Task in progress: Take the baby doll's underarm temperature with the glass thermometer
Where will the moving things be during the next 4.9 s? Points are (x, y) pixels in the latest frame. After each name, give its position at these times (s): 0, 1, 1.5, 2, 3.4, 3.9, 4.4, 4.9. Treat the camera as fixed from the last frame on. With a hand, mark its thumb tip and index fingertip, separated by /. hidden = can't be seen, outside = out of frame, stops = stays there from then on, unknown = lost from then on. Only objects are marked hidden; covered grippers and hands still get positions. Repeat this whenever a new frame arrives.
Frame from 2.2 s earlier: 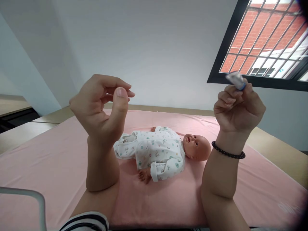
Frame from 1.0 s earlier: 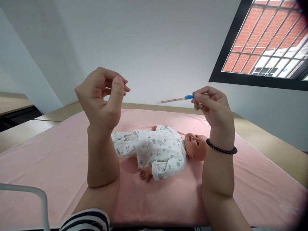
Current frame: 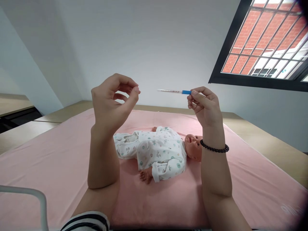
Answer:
glass thermometer with blue end: (175, 91) (173, 95) (175, 98) (174, 99) (199, 97) (210, 124) hidden hidden
left hand: (139, 90)/(139, 88) (149, 98)/(148, 94) (149, 100)/(150, 96) (149, 100)/(151, 100) (164, 107)/(160, 107) (180, 134)/(178, 131) (179, 144)/(175, 142) (177, 143)/(175, 142)
right hand: (192, 92)/(193, 93) (199, 95)/(199, 96) (203, 93)/(203, 102) (201, 93)/(202, 105) (216, 95)/(218, 102) (215, 121)/(219, 124) unknown

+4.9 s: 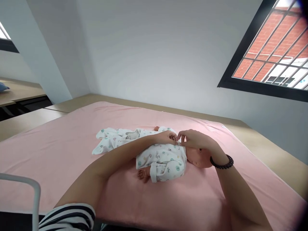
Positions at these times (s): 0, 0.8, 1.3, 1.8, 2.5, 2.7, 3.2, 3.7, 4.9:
right hand: (181, 142)/(180, 140) (182, 145)/(184, 145) (182, 145)/(185, 148) (182, 145)/(185, 146) (184, 147)/(184, 147) (184, 147)/(184, 147) (183, 147)/(185, 145) (184, 148)/(186, 147) (185, 144)/(186, 145)

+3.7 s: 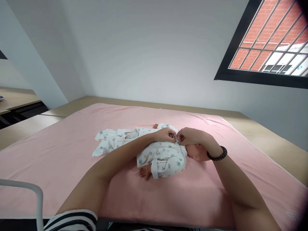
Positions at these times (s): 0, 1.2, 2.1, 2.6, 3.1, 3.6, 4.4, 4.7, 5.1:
left hand: (176, 143)/(177, 141) (176, 143)/(179, 140) (177, 141)/(174, 140) (175, 142)/(174, 140) (171, 141)/(171, 140) (164, 140)/(164, 139) (161, 141)/(162, 142) stops

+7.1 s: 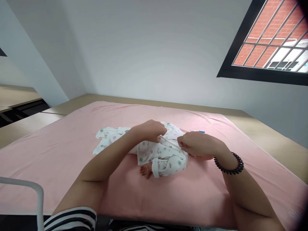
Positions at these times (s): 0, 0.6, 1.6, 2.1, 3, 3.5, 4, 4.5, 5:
left hand: (158, 139)/(158, 138) (150, 138)/(151, 137) (149, 138)/(151, 138) (147, 148)/(151, 149) (148, 148)/(152, 147) unknown
right hand: (185, 147)/(190, 148) (187, 147)/(191, 148) (189, 145)/(191, 147) (197, 151)/(198, 151) (186, 149)/(182, 147) (185, 144)/(189, 146) (183, 133)/(180, 128) (201, 128)/(198, 127) (201, 133)/(200, 131)

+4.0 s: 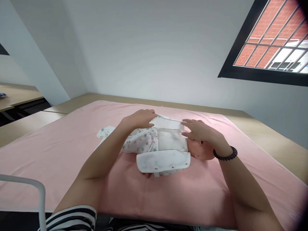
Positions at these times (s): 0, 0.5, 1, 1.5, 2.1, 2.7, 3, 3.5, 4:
glass thermometer with blue end: (200, 132) (200, 132) (199, 132) (200, 116) (179, 128) (176, 129) stops
left hand: (152, 125)/(156, 120) (156, 126)/(156, 124) (166, 128)/(164, 129) (164, 126)/(166, 129) (164, 126)/(168, 128) (162, 120)/(162, 119) (162, 121)/(163, 124) (160, 124)/(159, 123) (158, 123)/(158, 123)
right hand: (183, 133)/(180, 128) (201, 128)/(198, 127) (201, 133)/(200, 131) (204, 119)/(204, 119) (187, 129)/(188, 129) (186, 130)/(186, 131) (185, 131)/(182, 131) (188, 128)/(185, 130) (188, 126)/(184, 128)

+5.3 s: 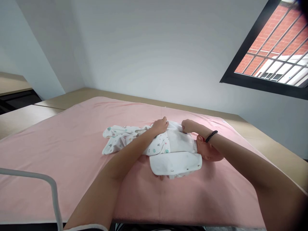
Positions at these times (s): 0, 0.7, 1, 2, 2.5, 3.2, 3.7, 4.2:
white patterned baby shirt: (176, 155) (175, 155) (175, 155) (178, 155) (177, 153) (176, 150) stops
left hand: (167, 122)/(166, 123) (166, 121)/(165, 123) (170, 121)/(164, 129) (160, 149)/(159, 143) unknown
right hand: (180, 131)/(181, 128) (181, 131)/(180, 127) (181, 129)/(181, 126) (192, 145)/(189, 143) unknown

